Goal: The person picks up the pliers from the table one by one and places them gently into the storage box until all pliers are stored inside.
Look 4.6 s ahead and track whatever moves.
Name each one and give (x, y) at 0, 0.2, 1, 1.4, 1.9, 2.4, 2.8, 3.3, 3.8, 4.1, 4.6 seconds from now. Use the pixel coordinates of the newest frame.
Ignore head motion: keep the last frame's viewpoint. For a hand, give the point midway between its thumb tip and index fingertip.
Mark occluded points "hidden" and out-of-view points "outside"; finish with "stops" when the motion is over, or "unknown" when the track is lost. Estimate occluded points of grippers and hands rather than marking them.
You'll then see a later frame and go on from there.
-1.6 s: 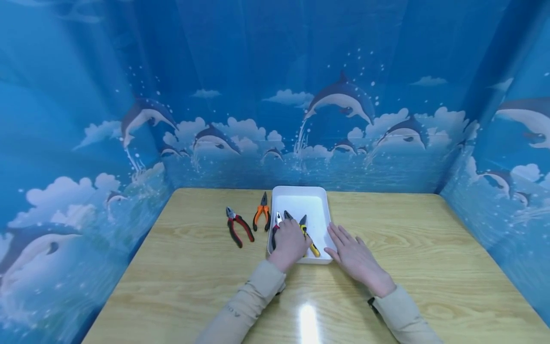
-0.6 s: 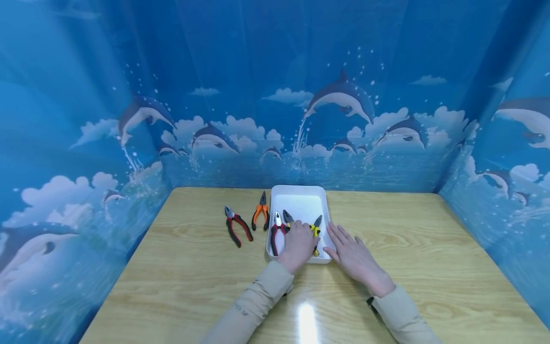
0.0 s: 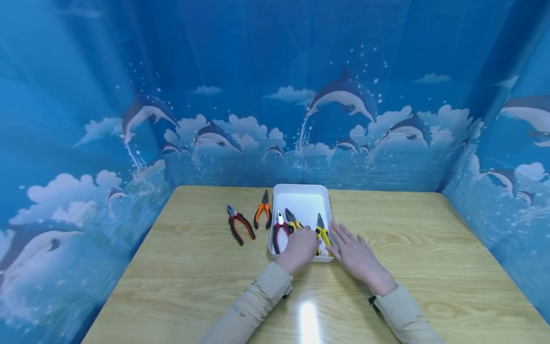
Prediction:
left hand: (316, 243) (316, 243) (313, 228) (303, 222) (273, 213) (253, 222) (250, 229) (235, 228) stops

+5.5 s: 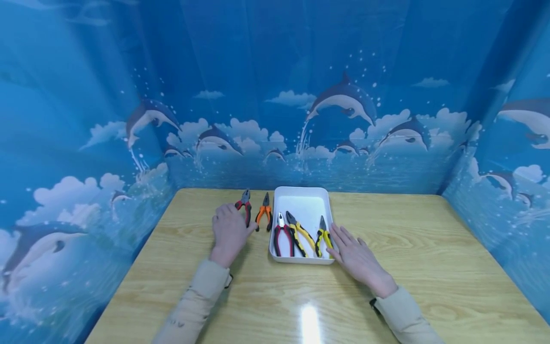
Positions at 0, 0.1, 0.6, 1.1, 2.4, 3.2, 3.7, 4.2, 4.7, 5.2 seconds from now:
red and black cutting pliers: (243, 207) (245, 208) (265, 209) (288, 217) (309, 229) stops
left hand: (243, 218) (245, 218) (265, 220) (286, 227) (307, 234) (302, 230) (296, 225) (279, 211) (261, 207) (264, 213)

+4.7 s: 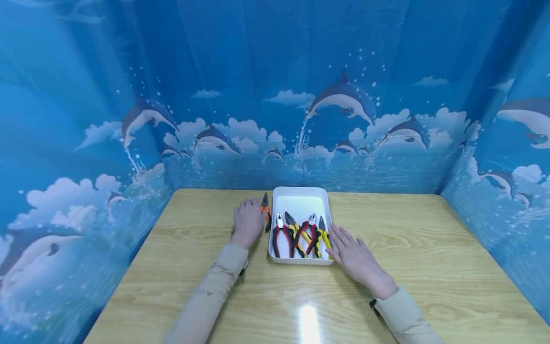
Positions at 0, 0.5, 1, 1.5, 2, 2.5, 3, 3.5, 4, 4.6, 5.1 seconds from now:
orange and black needle-nose pliers: (264, 211) (265, 210) (264, 210) (258, 212) (259, 203) (276, 204) (293, 216) (295, 220) (292, 220) (293, 220) (295, 217)
left hand: (260, 208) (263, 213) (262, 217) (256, 215) (258, 207) (274, 209) (290, 221) (291, 224) (286, 233) (290, 230) (291, 227)

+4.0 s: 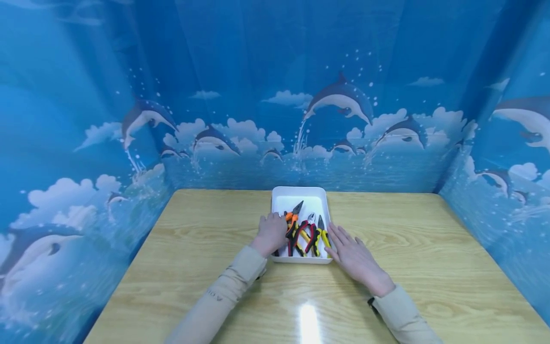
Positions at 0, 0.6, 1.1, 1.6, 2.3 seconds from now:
left hand: (285, 232) (288, 229) (290, 227) (289, 225) (294, 221)

